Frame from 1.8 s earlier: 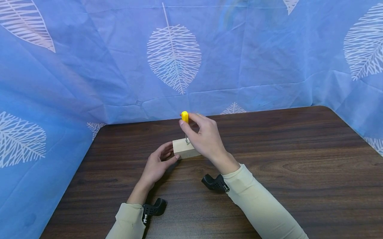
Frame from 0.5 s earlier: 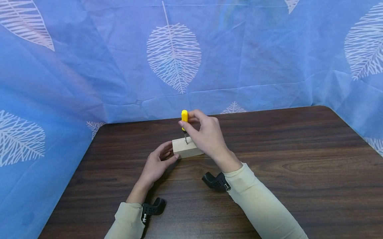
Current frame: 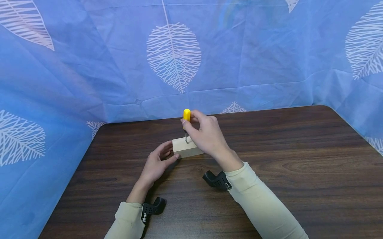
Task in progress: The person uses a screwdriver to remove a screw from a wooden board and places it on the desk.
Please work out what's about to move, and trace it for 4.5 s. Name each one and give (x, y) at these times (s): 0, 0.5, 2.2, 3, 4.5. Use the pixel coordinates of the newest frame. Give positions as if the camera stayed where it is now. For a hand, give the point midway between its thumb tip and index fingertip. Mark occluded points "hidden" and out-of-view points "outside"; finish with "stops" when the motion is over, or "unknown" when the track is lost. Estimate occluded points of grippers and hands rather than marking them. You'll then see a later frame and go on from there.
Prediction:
right hand: (186, 120) (187, 119) (187, 117) (185, 120) (195, 115)

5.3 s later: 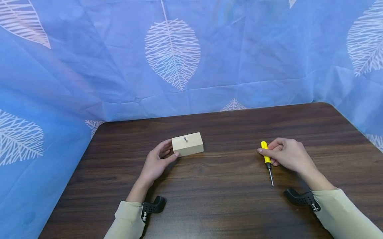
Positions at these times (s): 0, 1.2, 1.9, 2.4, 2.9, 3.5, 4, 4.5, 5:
right hand: (267, 151) (189, 139) stops

